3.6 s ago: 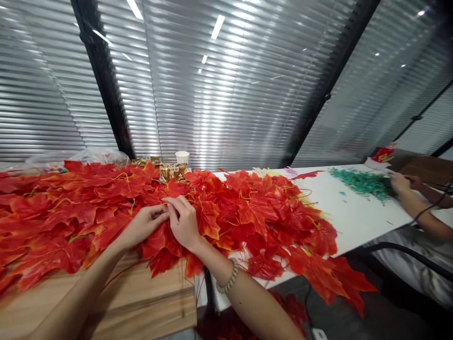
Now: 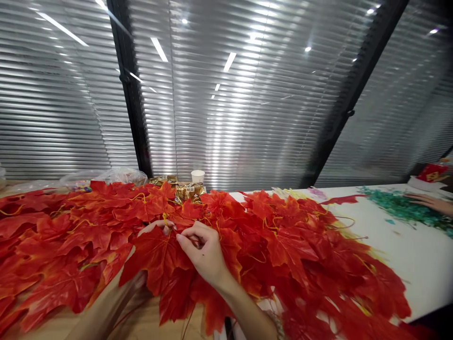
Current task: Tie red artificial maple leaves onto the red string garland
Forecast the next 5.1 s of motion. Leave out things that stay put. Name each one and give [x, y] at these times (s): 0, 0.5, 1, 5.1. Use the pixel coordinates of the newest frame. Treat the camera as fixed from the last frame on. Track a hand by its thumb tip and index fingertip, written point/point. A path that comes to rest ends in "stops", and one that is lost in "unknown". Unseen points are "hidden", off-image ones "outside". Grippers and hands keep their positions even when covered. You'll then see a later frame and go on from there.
red string: [131, 311] [128, 316] [125, 320] outside
red maple leaf with yellow stem: [156, 257] [163, 257] [166, 259] outside
right hand: [181, 237]/[179, 245] [180, 239]/[181, 246] [180, 239]/[180, 243] [200, 220]/[201, 227]

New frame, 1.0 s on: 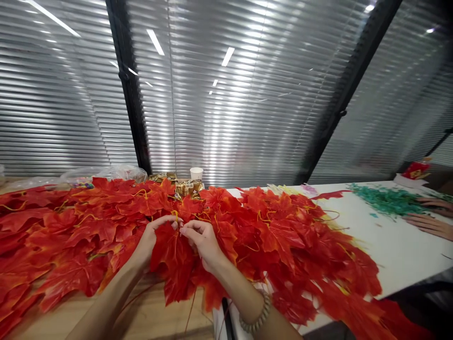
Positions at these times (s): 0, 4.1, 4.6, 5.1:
red string: [136, 298] [118, 325] [121, 323] [122, 310]
red maple leaf with yellow stem: [170, 248] outside outside outside
left hand: [181, 229]/[180, 223] outside unknown
right hand: [182, 230]/[182, 234] [200, 214]/[201, 220] [204, 211]/[207, 217] [217, 235]/[217, 240]

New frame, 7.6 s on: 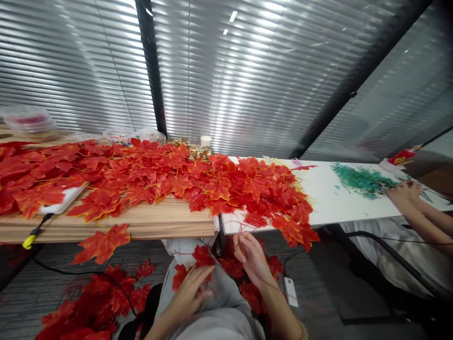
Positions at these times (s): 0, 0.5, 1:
red string: [225, 260] [240, 279] hidden
left hand: [209, 291]/[212, 268] [194, 287]/[198, 288] [204, 281]/[211, 282]
right hand: [240, 238]/[241, 246] [383, 274]/[386, 287] unknown

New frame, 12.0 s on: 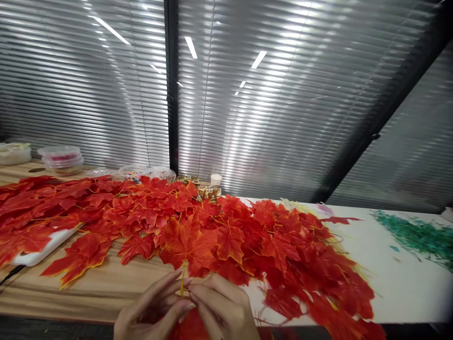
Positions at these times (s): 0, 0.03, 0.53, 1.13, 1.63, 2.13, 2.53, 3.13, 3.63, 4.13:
red string: [195, 281] [195, 280] [186, 269] [194, 285] [186, 293] [194, 292] [186, 293] [196, 284] [192, 284] [191, 307]
red maple leaf with yellow stem: [188, 245] [186, 243] [163, 249] [170, 250] [171, 259] [169, 266] [165, 277] [167, 267] [173, 262] [175, 265]
red maple leaf with yellow stem: [190, 327] [190, 325] [178, 333] outside outside outside outside outside outside outside
right hand: [197, 298]/[183, 301] [197, 298]/[182, 300] [196, 301]/[182, 298] [194, 314]/[178, 314] [202, 335]/[178, 323] [199, 338]/[178, 321] [196, 336]/[180, 329] [199, 323]/outside [195, 315]/[179, 316] [191, 325]/[177, 329]

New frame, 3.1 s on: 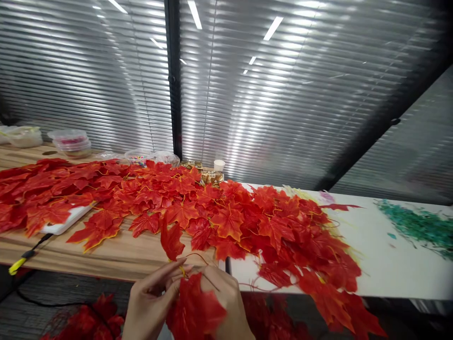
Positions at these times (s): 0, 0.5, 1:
red string: [197, 254] [193, 254] [192, 271]
red maple leaf with yellow stem: [194, 308] [180, 310] [177, 309]
left hand: [185, 279]/[185, 260] [183, 277]/[192, 266] [177, 278]/[176, 272]
right hand: [198, 282]/[191, 297] [195, 277]/[182, 277] [191, 284]/[180, 286]

